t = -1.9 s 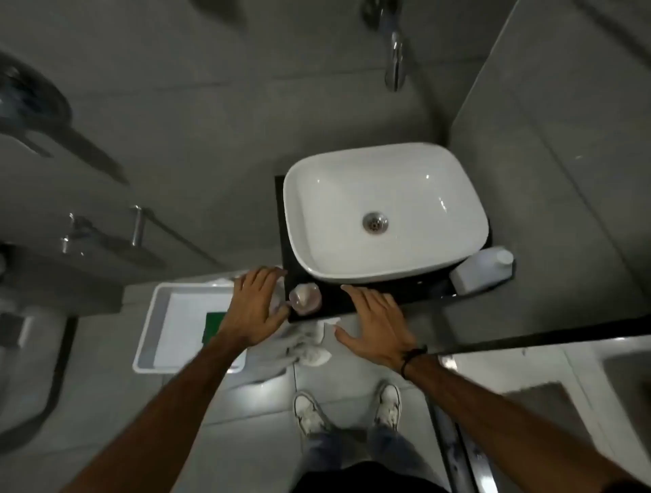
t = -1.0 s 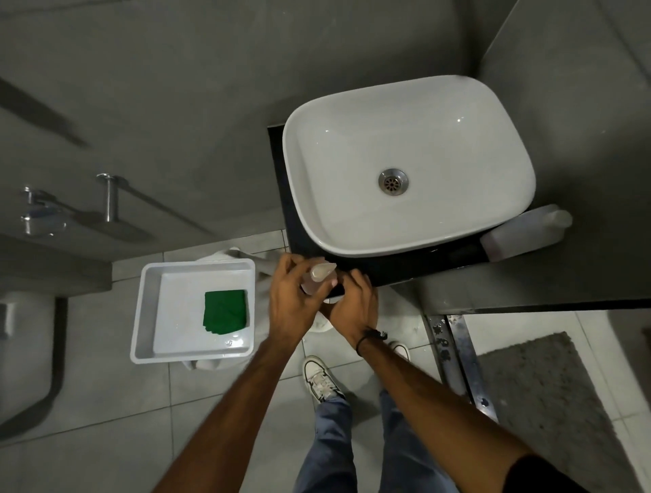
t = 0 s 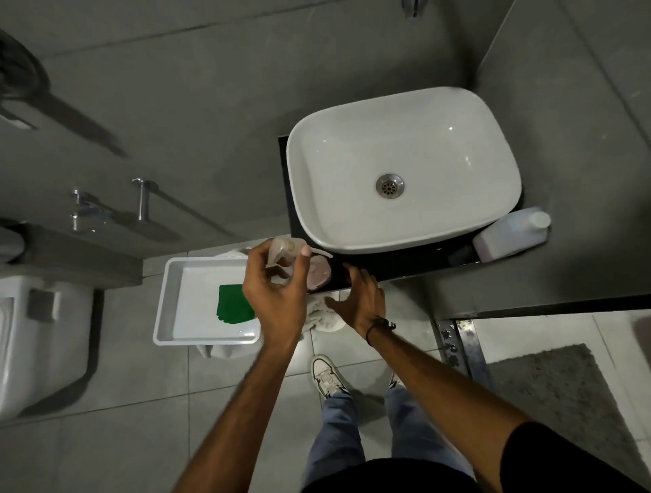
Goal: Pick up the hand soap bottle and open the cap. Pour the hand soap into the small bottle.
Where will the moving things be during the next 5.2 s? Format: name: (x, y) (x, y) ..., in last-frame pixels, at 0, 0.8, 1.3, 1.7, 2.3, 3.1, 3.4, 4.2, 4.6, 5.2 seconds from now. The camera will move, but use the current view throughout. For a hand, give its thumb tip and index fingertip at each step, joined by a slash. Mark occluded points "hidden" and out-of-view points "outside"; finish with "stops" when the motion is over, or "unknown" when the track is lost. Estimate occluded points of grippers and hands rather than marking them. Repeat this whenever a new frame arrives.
small pink soap bottle: (317, 271) (317, 271) (317, 271) (317, 271) (317, 271) (317, 271) (317, 271) (317, 271) (317, 271) (313, 284)
white pump head: (286, 251) (378, 265) (382, 259) stops
large white soap bottle: (511, 235) (517, 235) (513, 234) (516, 234) (492, 287) (482, 295) (484, 293) (498, 294) (454, 288) (383, 279)
white bottle cap: (540, 221) (540, 221) (540, 221) (537, 221) (511, 245) (475, 280) (458, 274) (427, 262) stops
left hand: (302, 248)/(282, 245) (393, 261)/(373, 268) (385, 255)/(375, 268) (392, 267)/(388, 267) (499, 267)/(479, 261) (487, 277)/(454, 287) (482, 272)/(463, 270) (423, 281)/(418, 274) (341, 309)/(316, 307) (327, 293)/(309, 275)
right hand: (325, 300)/(345, 267) (493, 260)/(537, 236) (493, 257)/(525, 236) (494, 251)/(529, 230) (480, 307)/(495, 276) (476, 320)/(487, 292) (479, 320)/(490, 291) (494, 318)/(506, 296) (449, 317)/(468, 295) (383, 305)/(388, 259)

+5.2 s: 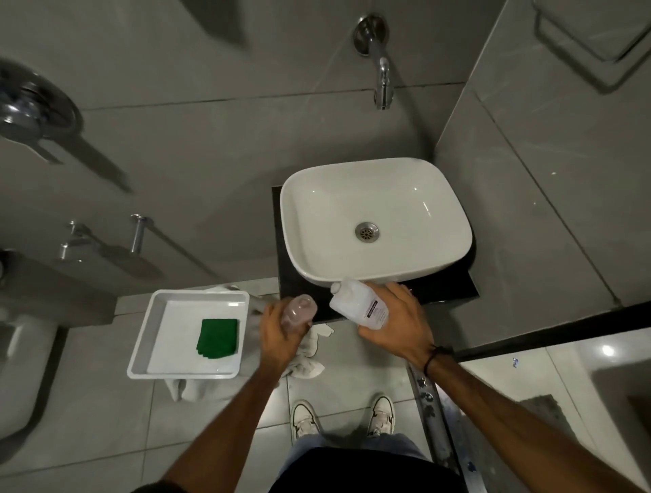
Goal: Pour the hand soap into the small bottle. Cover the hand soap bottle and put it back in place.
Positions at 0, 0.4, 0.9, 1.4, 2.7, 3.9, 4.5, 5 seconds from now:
small pink soap bottle: (298, 312) (284, 307) (282, 303) (287, 302) (290, 300) (297, 302) stops
large white soap bottle: (360, 305) (329, 298) (327, 291) (332, 284) (336, 284) (423, 325) (463, 322) (455, 319)
white bottle cap: (399, 299) (399, 299) (399, 299) (399, 299) (399, 299) (399, 299) (416, 301) (444, 305)
left hand: (311, 319)/(294, 304) (298, 315)/(282, 294) (293, 315)/(276, 291) (300, 314)/(283, 291) (304, 311)/(285, 288) (328, 338)/(323, 338) (418, 302)/(414, 297) (451, 313)/(446, 298)
right hand: (360, 327)/(365, 288) (335, 321)/(329, 279) (333, 318)/(327, 273) (343, 311)/(331, 267) (350, 311)/(335, 267) (413, 343)/(434, 317) (460, 345)/(473, 314) (455, 342)/(458, 304)

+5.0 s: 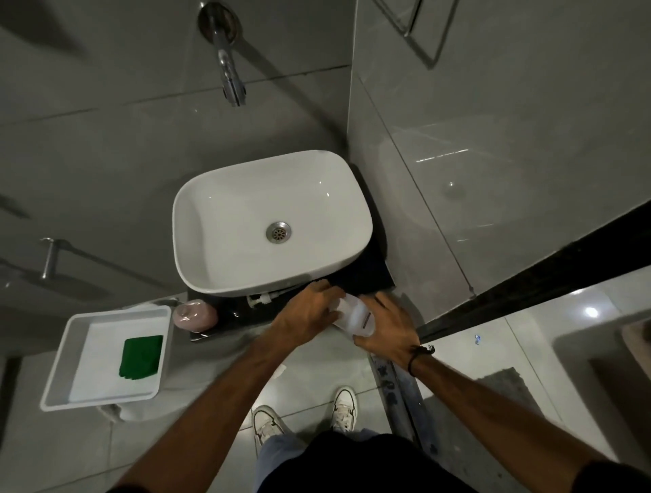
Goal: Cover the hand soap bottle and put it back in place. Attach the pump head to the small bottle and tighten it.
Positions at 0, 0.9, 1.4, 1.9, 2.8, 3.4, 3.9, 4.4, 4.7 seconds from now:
small pink soap bottle: (195, 316) (195, 316) (195, 316) (195, 316) (195, 316) (199, 315) (198, 320) (205, 319) (213, 318)
white pump head: (262, 299) (262, 299) (260, 304) (257, 310) (127, 306) (177, 310) (174, 310) (169, 309) (179, 310)
large white soap bottle: (354, 316) (350, 321) (369, 288) (370, 274) stops
white bottle cap: (335, 304) (363, 286) (378, 277) (374, 262) stops
left hand: (339, 312)/(338, 297) (340, 309)/(326, 308) (277, 327)/(270, 300) (258, 335)/(267, 317) (136, 308)/(126, 299) (177, 313)/(174, 301) (175, 309)/(177, 301) (176, 310)/(172, 305) (186, 318)/(188, 303)
right hand: (352, 341)/(359, 299) (349, 348)/(352, 307) (352, 305)/(382, 286) (348, 290)/(386, 273) (219, 345)/(239, 318) (171, 339)/(204, 306) (172, 336)/(198, 309) (188, 343)/(207, 311) (200, 342)/(219, 312)

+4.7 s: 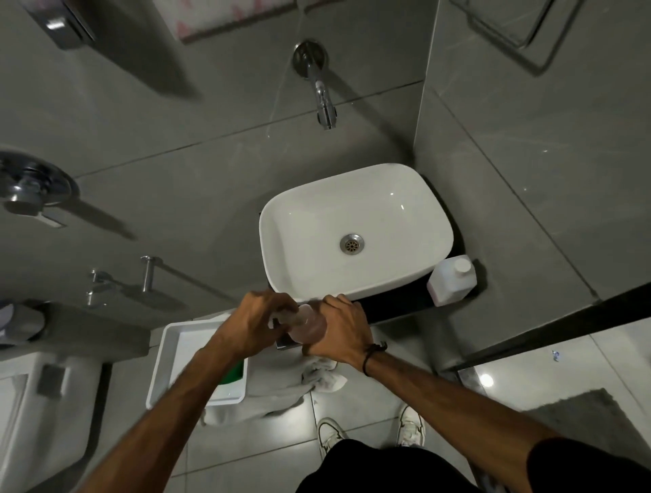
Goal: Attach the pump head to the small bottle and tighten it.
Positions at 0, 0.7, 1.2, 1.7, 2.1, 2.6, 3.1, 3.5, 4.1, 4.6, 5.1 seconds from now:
small pink soap bottle: (308, 325) (319, 318) (319, 317) (317, 322) (315, 328) (315, 327) (314, 323) (314, 322) (315, 324) (317, 318) (301, 301)
white pump head: (284, 317) (293, 307) (295, 306) (296, 315) (292, 323) (294, 322) (288, 316) (295, 311) (285, 316) (290, 297) (269, 282)
left hand: (293, 324)/(294, 310) (308, 315)/(306, 300) (307, 316)/(306, 281) (307, 317)/(294, 311) (300, 324)/(296, 318) (290, 329)/(302, 319) (305, 319)/(297, 305) (297, 327)/(307, 297) (302, 326)/(296, 278) (303, 313)/(286, 291) (286, 292)/(277, 263)
right hand: (303, 348)/(315, 319) (313, 341)/(321, 308) (311, 338)/(319, 305) (312, 347)/(316, 310) (313, 355)/(318, 321) (312, 353)/(319, 317) (309, 350)/(315, 313) (306, 346)/(314, 312) (309, 349)/(314, 312) (305, 342)/(317, 310) (287, 328)/(305, 299)

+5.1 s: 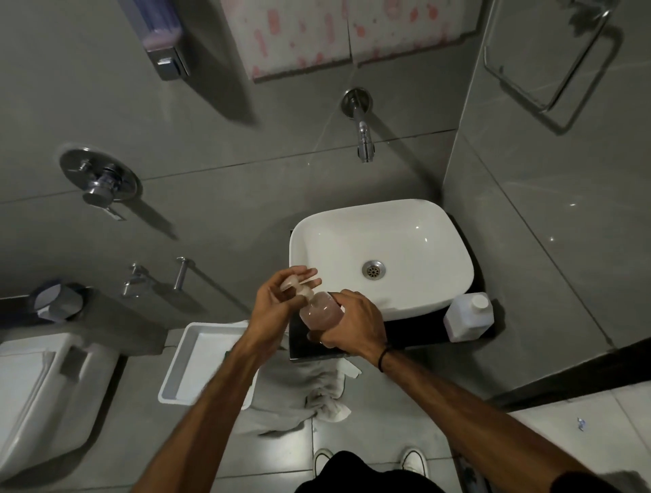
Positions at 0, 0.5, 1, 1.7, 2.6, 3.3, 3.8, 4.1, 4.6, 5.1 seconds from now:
small pink soap bottle: (321, 312) (319, 308) (314, 305) (317, 308) (321, 306) (318, 309) (319, 314) (316, 319) (305, 325) (300, 334)
white pump head: (298, 287) (295, 278) (290, 277) (294, 274) (301, 281) (295, 282) (298, 290) (293, 295) (279, 306) (286, 316)
left hand: (310, 300)/(306, 273) (306, 287)/(291, 266) (310, 276)/(298, 266) (301, 284)/(299, 273) (307, 294)/(305, 277) (311, 296)/(295, 285) (310, 298)/(300, 276) (306, 302)/(298, 278) (295, 317)/(285, 295) (298, 340)/(290, 321)
right hand: (306, 334)/(326, 310) (304, 328)/(324, 304) (300, 324)/(321, 301) (298, 327)/(318, 299) (306, 325)/(324, 299) (302, 329)/(319, 303) (303, 335)/(325, 313) (304, 339)/(319, 317) (289, 345)/(305, 316) (283, 350)/(301, 330)

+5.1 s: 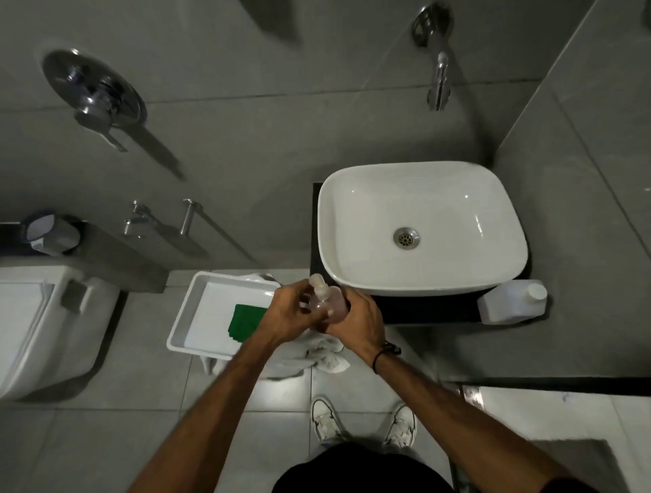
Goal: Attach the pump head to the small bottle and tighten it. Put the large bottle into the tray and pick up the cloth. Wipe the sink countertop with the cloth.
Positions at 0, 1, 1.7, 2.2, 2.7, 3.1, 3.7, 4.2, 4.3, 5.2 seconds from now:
white pump head: (319, 286) (322, 298) (324, 298) (324, 298) (324, 298) (324, 298) (324, 298) (324, 298) (324, 298) (318, 298)
large white soap bottle: (512, 303) (512, 303) (478, 321) (340, 358) (195, 324) stops
white bottle cap: (536, 292) (536, 292) (487, 308) (328, 361) (180, 319) stops
green cloth: (245, 322) (245, 322) (245, 322) (245, 322) (245, 322) (245, 322) (249, 319) (265, 345) (294, 357) (507, 308)
left hand: (330, 312)/(320, 289) (330, 316)/(324, 293) (329, 352)/(318, 346) (358, 363)/(328, 353) (207, 318)/(178, 323) (209, 321)/(181, 317) (254, 325)/(244, 333) (268, 350)/(262, 347) (294, 364)/(290, 361) (331, 324)/(315, 298)
right hand: (314, 322)/(332, 300) (467, 328)/(494, 329) (467, 345)/(495, 323) (356, 385)/(366, 323) (348, 365)/(368, 308) (355, 364)/(368, 311) (360, 362)/(370, 309) (345, 351)/(361, 320) (336, 356)/(345, 351) (496, 321)/(501, 300)

